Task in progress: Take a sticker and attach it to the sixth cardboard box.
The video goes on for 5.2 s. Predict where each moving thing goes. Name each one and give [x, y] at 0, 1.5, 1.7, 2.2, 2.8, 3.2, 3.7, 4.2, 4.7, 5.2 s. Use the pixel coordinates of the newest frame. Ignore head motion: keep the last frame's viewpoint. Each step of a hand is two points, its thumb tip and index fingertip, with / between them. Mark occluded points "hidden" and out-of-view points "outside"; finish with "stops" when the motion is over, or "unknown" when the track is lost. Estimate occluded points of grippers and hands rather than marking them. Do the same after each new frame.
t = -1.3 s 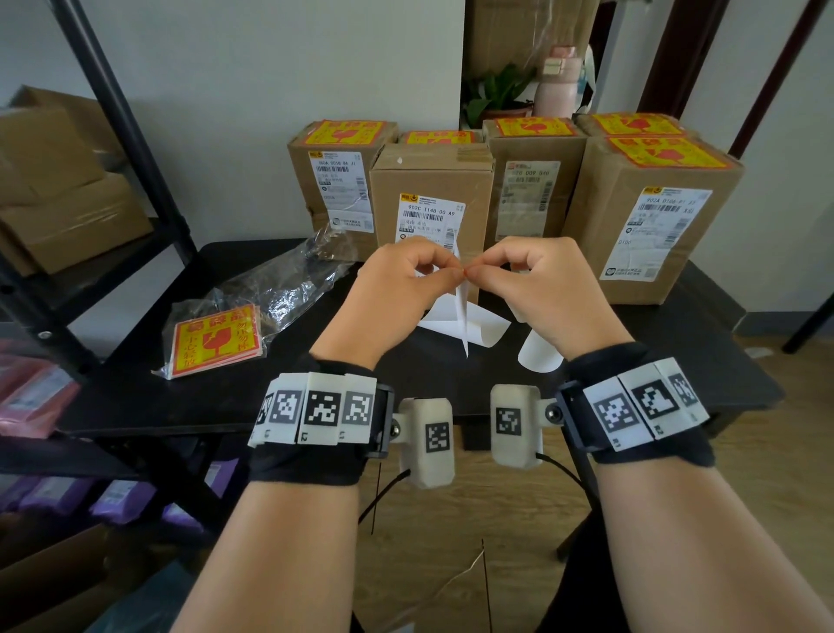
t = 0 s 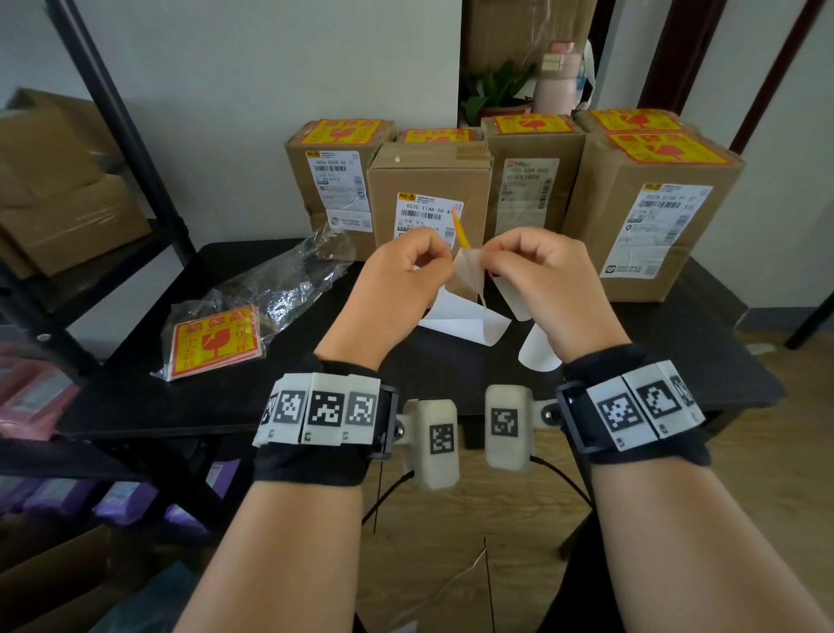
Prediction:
red and yellow fragile sticker: [469, 268] [593, 177] [595, 185] [585, 200] [516, 215] [477, 241] [458, 235] [449, 164] [440, 120] [432, 124]
white sticker backing paper: [487, 281] [480, 263] [521, 276] [517, 281] [503, 293] [503, 293] [503, 293] [503, 293] [503, 293] hidden
left hand: [446, 259]/[449, 270] [432, 258]/[433, 242] [482, 261]/[484, 248] [507, 267]/[500, 245] [449, 165]/[482, 231] [438, 222]/[449, 224] [421, 212]/[432, 218] [414, 166]/[374, 119] [396, 116]/[399, 145] [399, 116]/[388, 144]
right hand: [483, 252]/[475, 258] [665, 205]/[661, 194] [664, 207]/[661, 196] [647, 215]/[644, 209] [583, 232]/[557, 241] [549, 232]/[525, 221] [493, 227]/[513, 212] [492, 169]/[516, 162] [477, 118]/[500, 102] [462, 116]/[479, 94]

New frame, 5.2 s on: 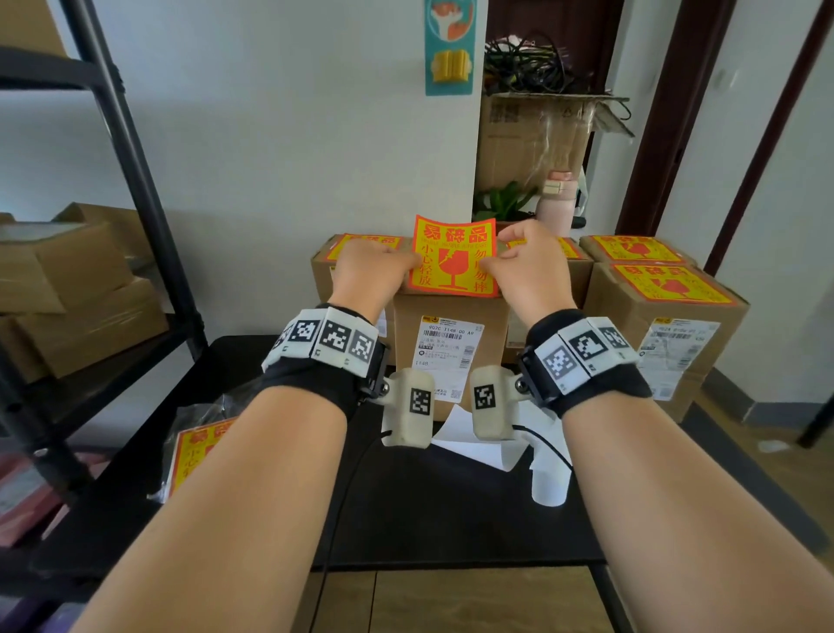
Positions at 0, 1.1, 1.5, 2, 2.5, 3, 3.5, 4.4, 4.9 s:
red and yellow fragile sticker: [453, 258] [454, 270] [454, 271] [455, 272] [458, 282] [458, 282] [460, 281] [448, 243] [251, 162]
cardboard box with white shipping label: [447, 342] [447, 342] [447, 342] [447, 342] [447, 342] [447, 342] [447, 342] [436, 311] [238, 236]
left hand: [424, 252]/[412, 275] [424, 268]/[412, 285] [425, 271]/[418, 278] [428, 279]/[396, 270] [431, 273]/[453, 270] [452, 274]/[449, 273] [468, 276]/[451, 276] [399, 246]/[400, 244] [173, 171]/[188, 154]
right hand: [481, 253]/[497, 235] [477, 263]/[488, 242] [483, 271]/[487, 248] [485, 272]/[489, 252] [488, 273]/[464, 270] [476, 271]/[461, 265] [489, 283]/[467, 286] [505, 251]/[491, 276] [303, 187]/[315, 208]

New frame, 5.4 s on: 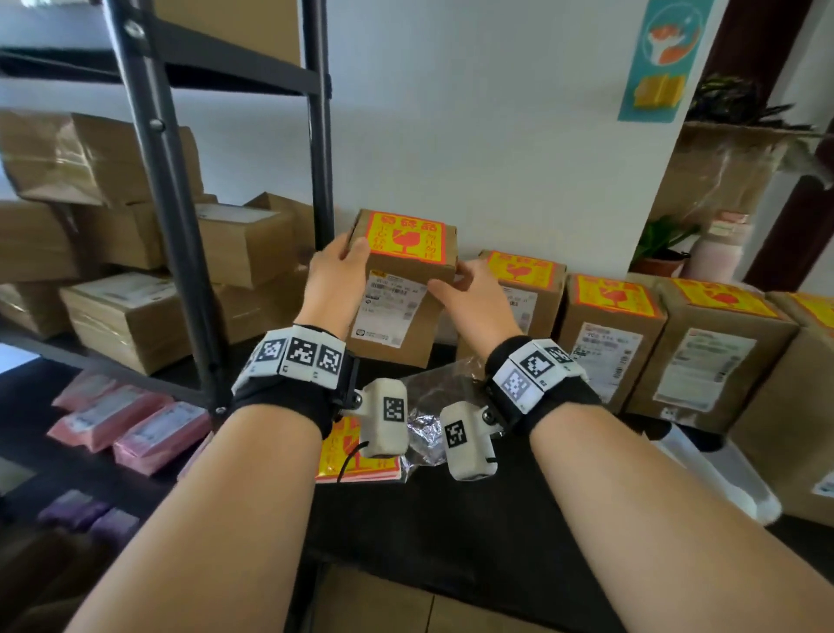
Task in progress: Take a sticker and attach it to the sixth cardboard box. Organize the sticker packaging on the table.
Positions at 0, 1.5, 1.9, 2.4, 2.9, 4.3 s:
red and yellow fragile sticker: [407, 238] [426, 258] stops
cardboard box with white shipping label: [396, 290] [420, 313] stops
clear plastic bag of stickers: [391, 431] [436, 432] [462, 457] [430, 462] [434, 461] [389, 427]
left hand: [360, 234]/[370, 230] [407, 419]/[393, 419] [467, 463]/[468, 429] [374, 388]/[390, 381] [384, 487]/[406, 437] [370, 404]/[344, 381]
right hand: [429, 275]/[447, 264] [496, 381]/[507, 390] [533, 370]/[491, 395] [432, 447]/[429, 414] [471, 437]/[444, 433] [427, 447]/[415, 409]

